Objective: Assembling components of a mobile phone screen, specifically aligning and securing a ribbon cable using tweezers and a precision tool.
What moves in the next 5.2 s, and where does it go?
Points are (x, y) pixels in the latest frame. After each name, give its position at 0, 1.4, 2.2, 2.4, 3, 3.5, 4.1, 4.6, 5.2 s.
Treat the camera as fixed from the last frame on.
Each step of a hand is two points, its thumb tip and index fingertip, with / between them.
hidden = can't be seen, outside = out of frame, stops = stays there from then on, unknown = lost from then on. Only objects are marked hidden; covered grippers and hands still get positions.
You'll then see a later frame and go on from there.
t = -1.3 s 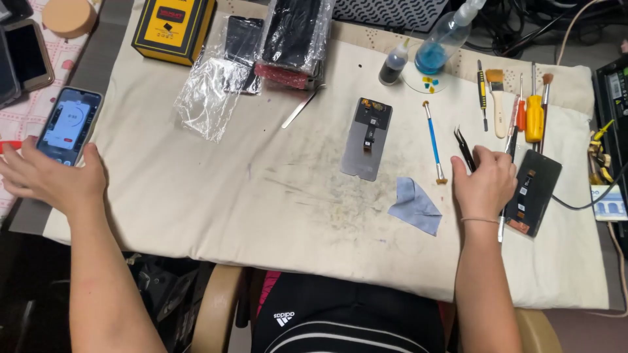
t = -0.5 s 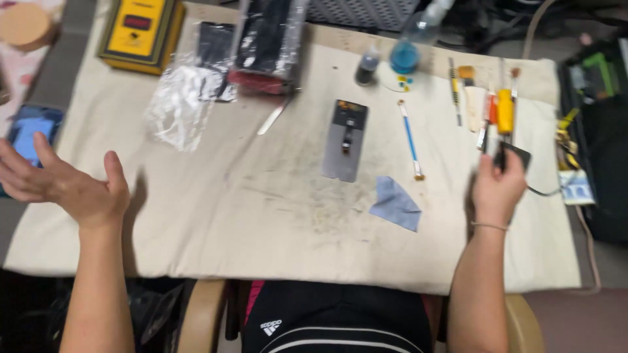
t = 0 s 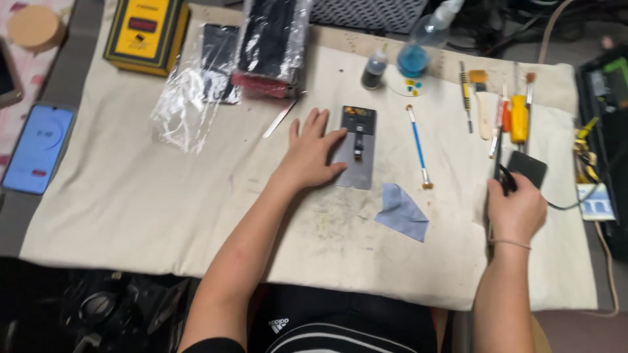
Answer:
black curved tweezers: (506, 178) (381, 156) (377, 153) (376, 149) (380, 154) (390, 156) (384, 144) stops
silver curved tweezers: (280, 119) (343, 145) (341, 134) (339, 137) (343, 146) (349, 148) (349, 147) (349, 141) (350, 140)
left hand: (345, 168)/(344, 131) (332, 144)/(337, 143) (327, 135)/(338, 132) (326, 141)/(335, 135) (336, 146)/(341, 144) (336, 148)/(343, 147) (335, 151)/(343, 152) (336, 145)/(344, 146) (336, 143)/(344, 145)
right hand: (493, 183)/(508, 177) (381, 156)/(372, 150) (376, 153)/(369, 148) (379, 152)/(371, 145) (379, 152)/(370, 146) (381, 157)/(376, 148) (379, 140)/(373, 135) stops

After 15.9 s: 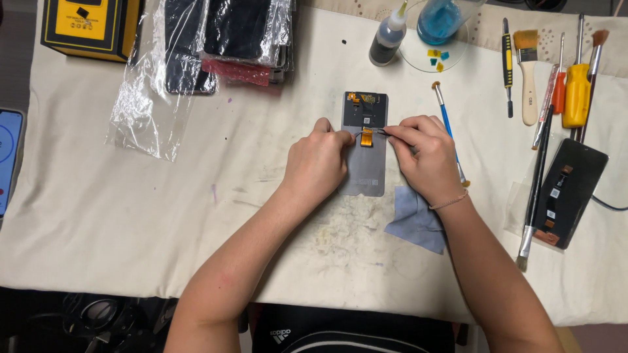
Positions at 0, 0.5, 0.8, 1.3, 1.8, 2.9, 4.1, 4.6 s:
grey phone screen panel with ribbon cable: (364, 143) (363, 144) (363, 144) (366, 147) (339, 158) (334, 156) (356, 170) (352, 180)
black curved tweezers: (399, 139) (396, 138) (399, 139) (421, 131) (426, 134) (395, 147) (404, 157) (393, 158)
silver curved tweezers: (355, 134) (355, 134) (355, 135) (293, 129) stops
left hand: (336, 146)/(348, 144) (336, 145)/(347, 143) (336, 145)/(348, 143) (337, 148)/(331, 111) (333, 187)/(349, 166) (346, 169)/(359, 154) (373, 183)/(363, 158) (373, 186)/(356, 146)
right hand: (394, 134)/(387, 129) (388, 132)/(382, 128) (393, 133)/(386, 129) (414, 132)/(412, 118) (421, 137)/(415, 122) (388, 140)/(382, 138) (393, 151)/(388, 143) (387, 152)/(381, 147)

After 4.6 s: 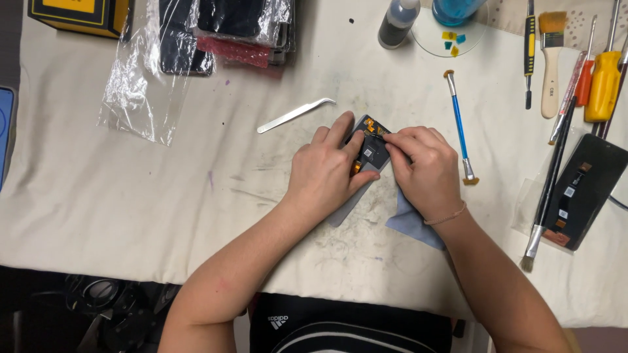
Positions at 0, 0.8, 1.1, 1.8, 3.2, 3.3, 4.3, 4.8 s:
grey phone screen panel with ribbon cable: (353, 171) (352, 171) (353, 171) (354, 167) (354, 168) (353, 168) (354, 168) (357, 155)

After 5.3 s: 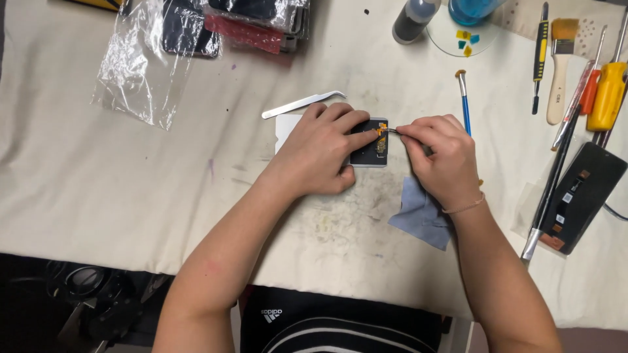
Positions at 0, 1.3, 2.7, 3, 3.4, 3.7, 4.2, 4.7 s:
grey phone screen panel with ribbon cable: (336, 141) (336, 140) (357, 152) stops
black curved tweezers: (410, 138) (411, 136) (453, 133) (435, 125) (435, 133) (434, 134) (430, 140) (427, 139)
left hand: (345, 170)/(374, 135) (359, 166)/(375, 135) (379, 168)/(370, 118) (379, 165)/(367, 118) stops
right hand: (405, 133)/(398, 128) (405, 130)/(400, 128) (429, 110)/(413, 107) (400, 118)/(405, 112) (401, 117)/(398, 108) (399, 123)/(410, 121) (396, 126)/(408, 127) (395, 126)/(411, 129)

